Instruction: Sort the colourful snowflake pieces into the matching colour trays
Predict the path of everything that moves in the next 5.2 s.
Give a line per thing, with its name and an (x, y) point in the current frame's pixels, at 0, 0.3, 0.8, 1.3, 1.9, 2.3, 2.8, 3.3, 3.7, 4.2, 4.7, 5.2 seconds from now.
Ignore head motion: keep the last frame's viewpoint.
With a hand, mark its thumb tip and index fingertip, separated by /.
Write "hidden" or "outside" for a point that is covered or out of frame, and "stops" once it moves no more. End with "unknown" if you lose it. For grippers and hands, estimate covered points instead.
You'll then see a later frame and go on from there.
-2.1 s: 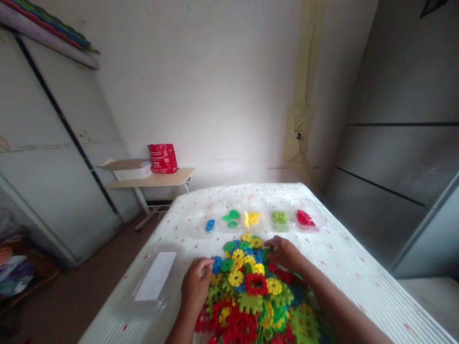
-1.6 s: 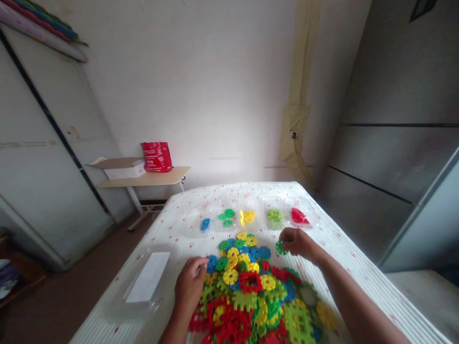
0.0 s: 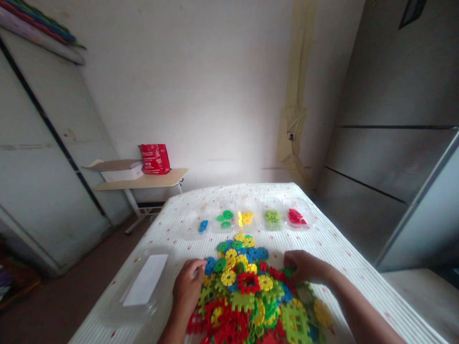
green round snowflake piece: (288, 272) (287, 272) (285, 260) (272, 252) (220, 218) stops
lime green square lattice piece: (294, 322) (294, 322) (294, 322) (294, 322) (294, 322) (294, 322) (294, 322) (294, 322) (295, 323) (297, 303) (294, 253) (293, 254)
right hand: (295, 284)/(289, 272) (294, 284)/(289, 271) (289, 265)/(286, 260) (271, 253)/(277, 249) (234, 211)/(235, 207) (287, 247)/(286, 246) (308, 284)/(302, 285) (309, 296)/(302, 299) (302, 319)/(291, 317) (309, 297)/(304, 296) (300, 250)/(302, 253) (298, 249)/(297, 252)

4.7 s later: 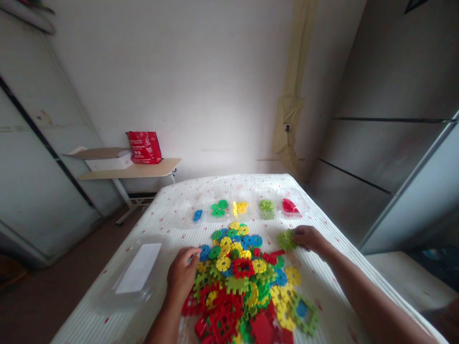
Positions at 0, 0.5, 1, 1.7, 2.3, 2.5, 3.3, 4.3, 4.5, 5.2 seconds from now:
lime green square lattice piece: (287, 240) (286, 241) (285, 239) (286, 240) (287, 232) (287, 243) (281, 250) (266, 197) (265, 202) (265, 202)
right hand: (293, 237)/(294, 240) (291, 236)/(290, 239) (283, 241)/(291, 230) (288, 245)/(291, 239) (292, 241)/(288, 230) (288, 248)/(289, 238) (280, 256)/(285, 246) (266, 200)/(273, 195) (267, 196)/(274, 193) (300, 273)/(295, 274)

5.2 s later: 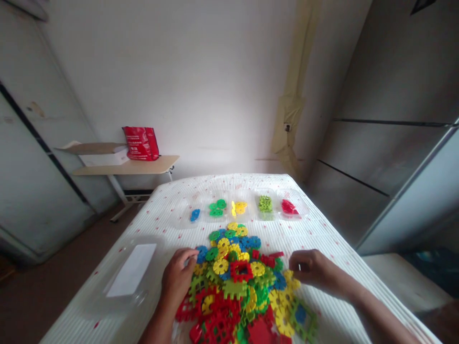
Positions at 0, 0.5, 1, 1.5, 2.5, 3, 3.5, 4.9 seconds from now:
lime green square frame piece: (303, 318) (301, 292) (266, 274) (281, 242) (285, 241) (284, 242) (279, 204) (264, 204)
right hand: (300, 278)/(295, 279) (307, 307)/(288, 276) (261, 285)/(263, 262) (287, 250)/(278, 232) (285, 250)/(280, 230) (287, 250)/(283, 235) (280, 209)/(280, 196) (242, 303)/(232, 299)

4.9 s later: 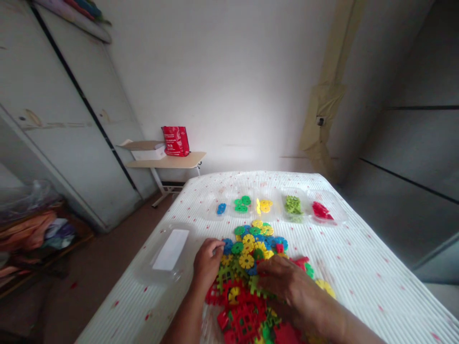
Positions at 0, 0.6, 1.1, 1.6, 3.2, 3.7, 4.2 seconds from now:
lime green solid square piece: (257, 286) (284, 250) (282, 255) hidden (282, 257) (280, 258) hidden
right hand: (269, 301)/(258, 295) (293, 247)/(295, 252) (244, 276)/(237, 278) (255, 270)/(255, 265) (285, 258)/(271, 244) (286, 265)/(272, 256) unknown

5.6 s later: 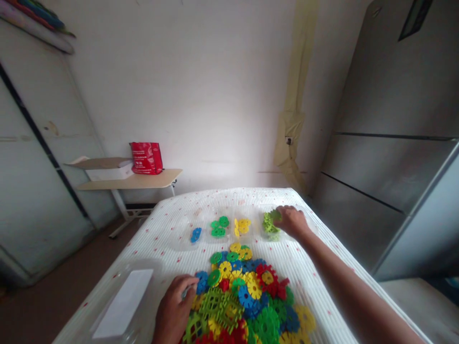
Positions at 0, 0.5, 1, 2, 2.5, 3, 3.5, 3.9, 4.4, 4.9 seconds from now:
lime green solid square piece: (274, 217) (264, 218) (269, 222) stops
red square frame piece: (267, 278) (267, 278) (267, 278) (266, 278) (273, 264) (302, 222) (296, 226) stops
left hand: (194, 285)/(198, 283) (194, 284)/(197, 283) (193, 286)/(198, 283) (193, 286)/(198, 283) (194, 286)/(197, 283) (194, 285)/(197, 282) (193, 287)/(198, 282) (193, 288)/(200, 280) (196, 289)/(203, 271) (198, 293)/(204, 273)
right hand: (276, 221)/(278, 214) (264, 220)/(266, 212) (284, 217)/(281, 216) (271, 293)/(260, 269) (275, 276)/(269, 255) (299, 227)/(302, 219) (285, 258)/(281, 258) (281, 261)/(281, 267) stops

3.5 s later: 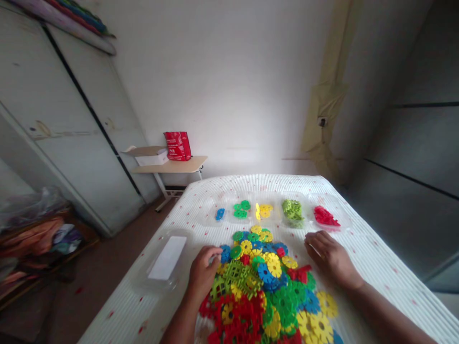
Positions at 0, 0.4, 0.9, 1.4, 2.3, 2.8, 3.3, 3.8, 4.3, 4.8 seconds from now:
blue round snowflake piece: (225, 253) (225, 253) (225, 254) (225, 253) (208, 204) (212, 212) stops
yellow round snowflake piece: (273, 264) (273, 264) (273, 264) (273, 264) (273, 264) (273, 264) (272, 262) (274, 261) (282, 261) (286, 234)
left hand: (218, 256)/(222, 253) (218, 257)/(224, 252) (220, 258)/(226, 245) (222, 261)/(227, 246) (206, 208)/(211, 206) (212, 249)/(220, 243) (216, 263)/(223, 258) stops
right hand: (308, 245)/(303, 245) (303, 248)/(303, 253) (302, 248)/(302, 253) (302, 248)/(302, 252) (303, 247)/(302, 252) (304, 247)/(301, 251) (275, 269)/(268, 252) (277, 269)/(271, 257) (280, 262)/(281, 259) (283, 231)/(292, 239)

